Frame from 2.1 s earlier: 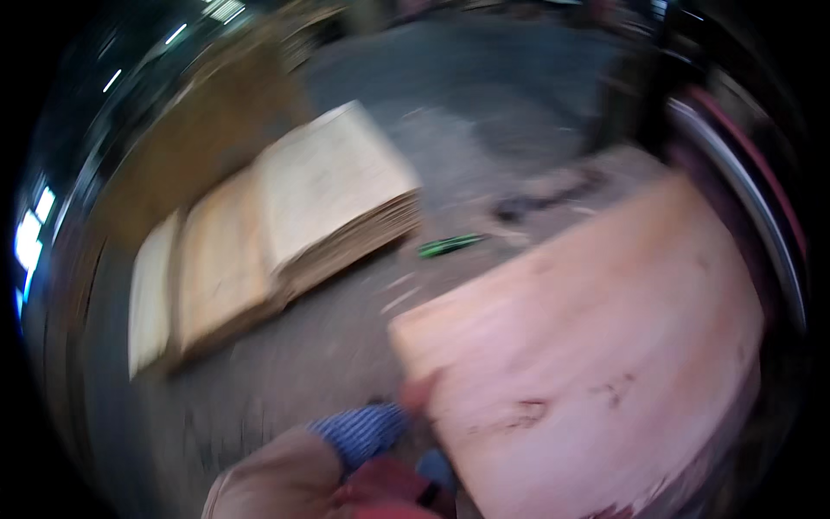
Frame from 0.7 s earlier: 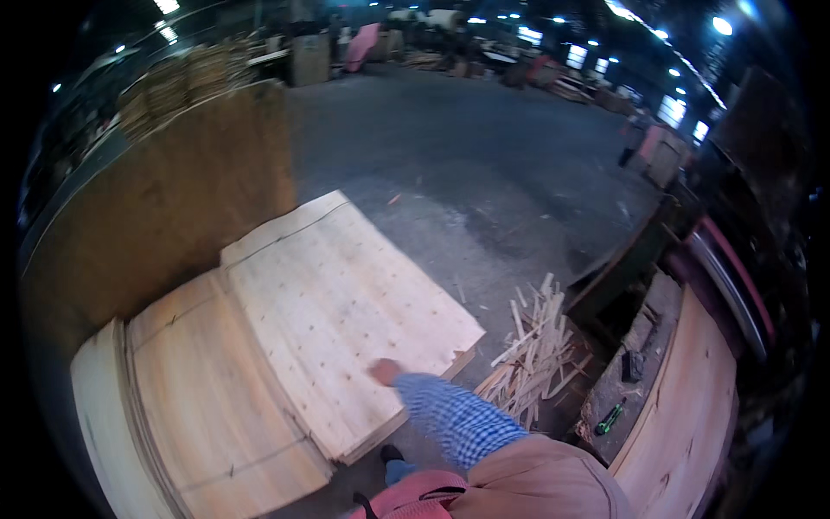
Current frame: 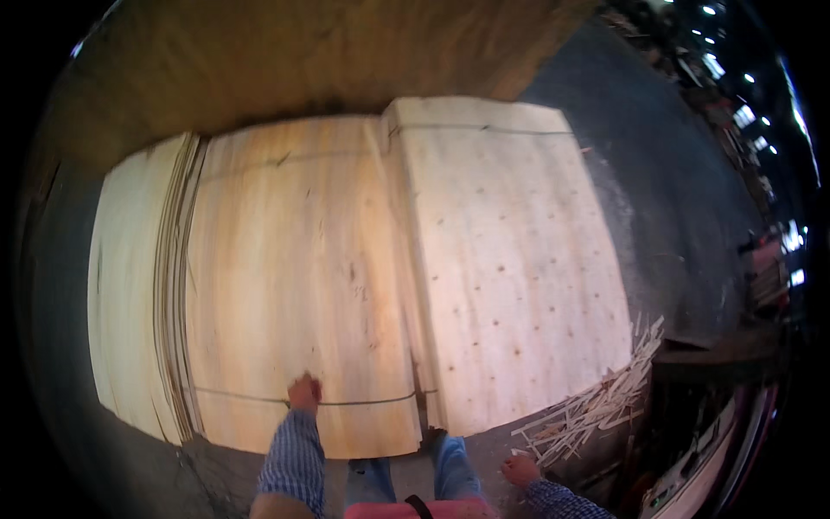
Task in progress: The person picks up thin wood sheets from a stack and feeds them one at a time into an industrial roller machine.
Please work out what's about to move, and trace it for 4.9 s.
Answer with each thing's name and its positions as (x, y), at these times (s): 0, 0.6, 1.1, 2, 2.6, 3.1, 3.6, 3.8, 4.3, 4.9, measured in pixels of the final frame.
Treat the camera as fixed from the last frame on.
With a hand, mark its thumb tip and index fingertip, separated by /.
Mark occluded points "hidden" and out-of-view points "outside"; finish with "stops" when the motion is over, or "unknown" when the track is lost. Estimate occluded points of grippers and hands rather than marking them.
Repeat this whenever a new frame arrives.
pale veneer sheets with dark streak: (127, 285) (127, 285) (127, 285) (127, 285) (127, 285) (127, 285) (127, 285) (127, 285) (130, 306) (152, 304)
narrow pale wood strip: (372, 156) (369, 173) (372, 199) (626, 379) hidden hidden hidden hidden hidden hidden
thin wood sliver: hidden hidden hidden hidden hidden hidden hidden hidden (197, 271) (234, 320)
left hand: (314, 381)/(310, 386) (291, 314)/(301, 322) (290, 317)/(299, 324) (279, 507)/(286, 507) outside outside outside (179, 490)/(190, 489) (160, 422)/(176, 423) (156, 421)/(170, 426)
right hand: (494, 467)/(497, 462) (391, 235)/(395, 217) (384, 237)/(386, 237) (583, 445)/(584, 445) (502, 436)/(500, 431) (472, 499)/(476, 495) (232, 423)/(239, 423) (185, 417)/(194, 413) (209, 379)/(220, 374) (237, 362)/(241, 365)

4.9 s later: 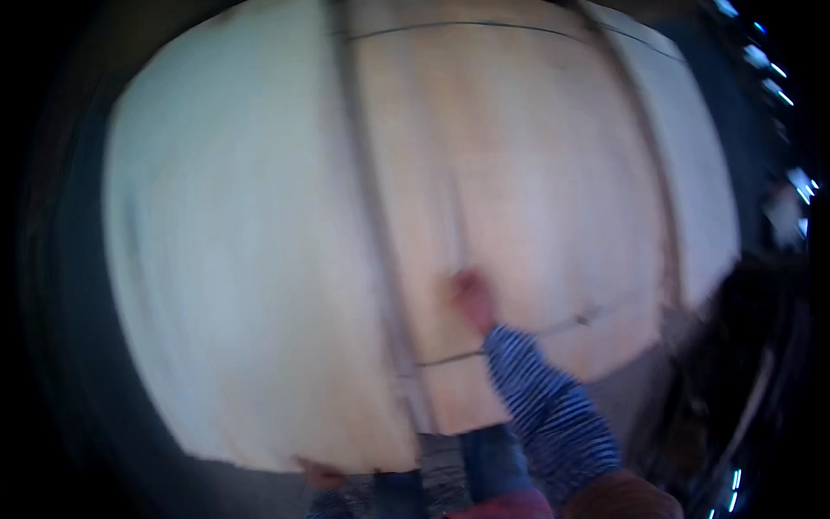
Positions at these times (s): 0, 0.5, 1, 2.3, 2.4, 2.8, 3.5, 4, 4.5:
pale veneer sheets with dark streak: (240, 240) (135, 247) (201, 308) (311, 363) (334, 345) (358, 385) (407, 458) (451, 514) (640, 448)
thin wood sliver: (453, 208) (671, 326) hidden hidden hidden hidden hidden hidden hidden
left hand: (284, 449)/(300, 440) (273, 430)/(290, 433) (283, 471)/(306, 469) (467, 502)/(474, 495) (443, 516)/(448, 510) (330, 483)/(335, 475) outside outside outside
right hand: (443, 278)/(446, 282) (632, 370)/(629, 372) (357, 396)/(378, 362) (557, 390)/(540, 369) (600, 376)/(588, 356) (613, 382)/(605, 362) (612, 418)/(605, 400) (612, 486)/(605, 472) outside/(634, 512)

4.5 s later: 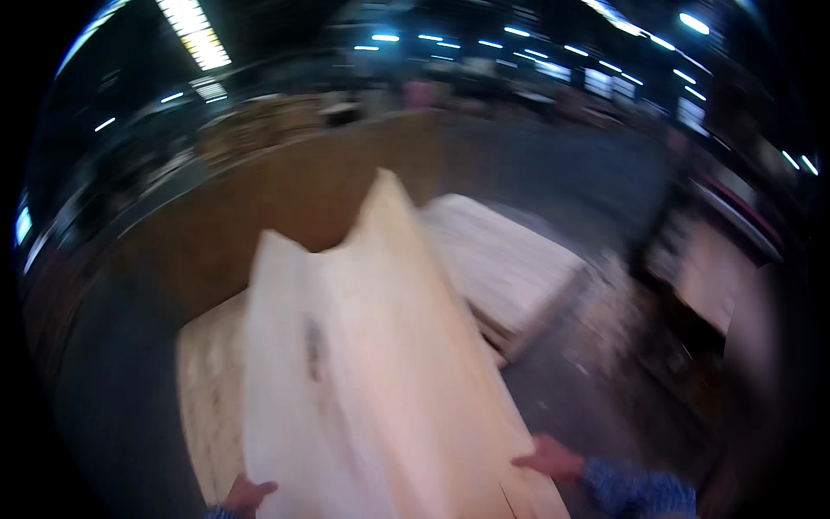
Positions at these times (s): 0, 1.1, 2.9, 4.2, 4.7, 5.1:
pale veneer sheets with dark streak: (383, 370) (682, 247) (698, 264) hidden hidden hidden
knotty veneer sheets: (211, 389) (211, 389) (211, 389) (211, 389) (211, 389) (206, 372)
left hand: (271, 487)/(266, 475) (628, 247)/(624, 248) (641, 296)/(640, 304) outside outside (306, 502)/(314, 504)
right hand: (506, 461)/(505, 450) (725, 316)/(724, 316) (747, 330)/(751, 329) (418, 372)/(432, 377) (454, 414)/(467, 415) (436, 423)/(448, 427)

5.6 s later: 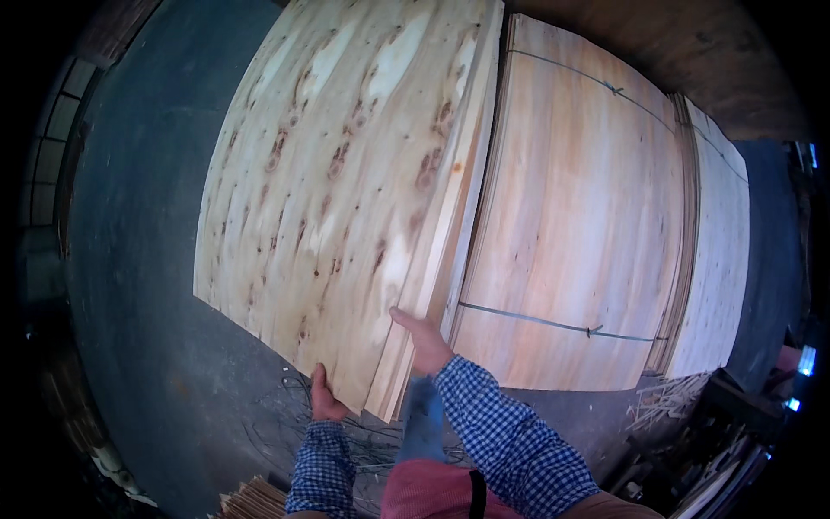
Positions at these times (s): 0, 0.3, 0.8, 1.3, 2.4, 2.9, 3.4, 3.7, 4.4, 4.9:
knotty veneer sheets: (344, 175) (360, 195) (478, 318) (494, 365) (529, 422) (514, 422) outside outside (656, 494) (656, 512)
left hand: (318, 365)/(338, 355) (325, 368)/(342, 356) (547, 473)/(553, 472) (345, 423)/(349, 414) (390, 492)/(378, 476) (367, 492)/(354, 464) outside outside (669, 467)/(670, 456) (669, 516)/(669, 514)
right hand: (394, 314)/(384, 311) (395, 321)/(392, 314) (608, 405)/(602, 390) (624, 399)/(619, 391) (605, 479)/(608, 465) outside outside outside outside outside

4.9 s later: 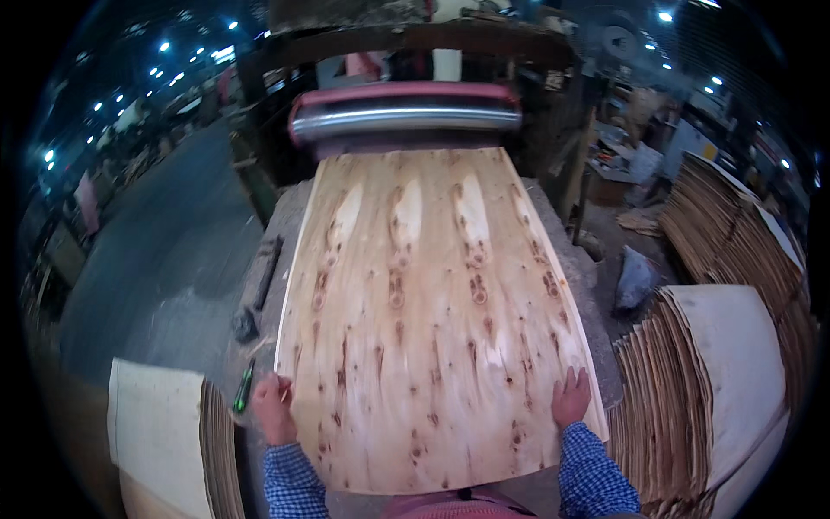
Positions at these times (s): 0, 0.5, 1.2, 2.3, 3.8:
right hand: (559, 386)/(573, 370) (568, 378)/(575, 360) (461, 372)/(466, 358) unknown

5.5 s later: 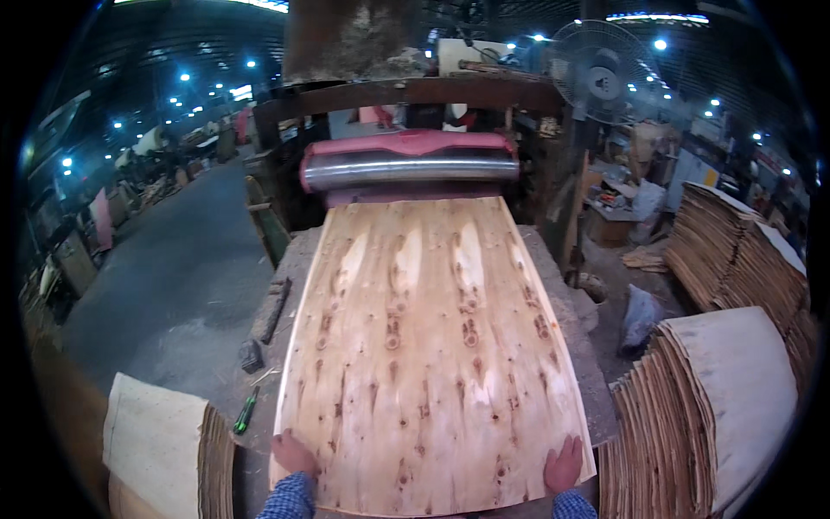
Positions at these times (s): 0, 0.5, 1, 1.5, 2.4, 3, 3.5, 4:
knotty veneer sheets: (428, 337) (428, 337) (428, 337) (417, 333) (412, 327) (408, 323) (416, 328) (416, 329)
left hand: (294, 441)/(288, 435) (260, 418)/(253, 410) (271, 427)/(260, 414) (336, 474)/(312, 462) (379, 480)/(383, 469) (377, 478)/(374, 471) (326, 473)/(330, 472) (328, 472)/(329, 472)
right hand: (552, 454)/(572, 438) (542, 442)/(562, 429) (529, 441)/(547, 424) (572, 430)/(579, 418) (560, 424)/(555, 426) (555, 426)/(549, 427) (559, 426)/(558, 429) (558, 429)/(567, 434)

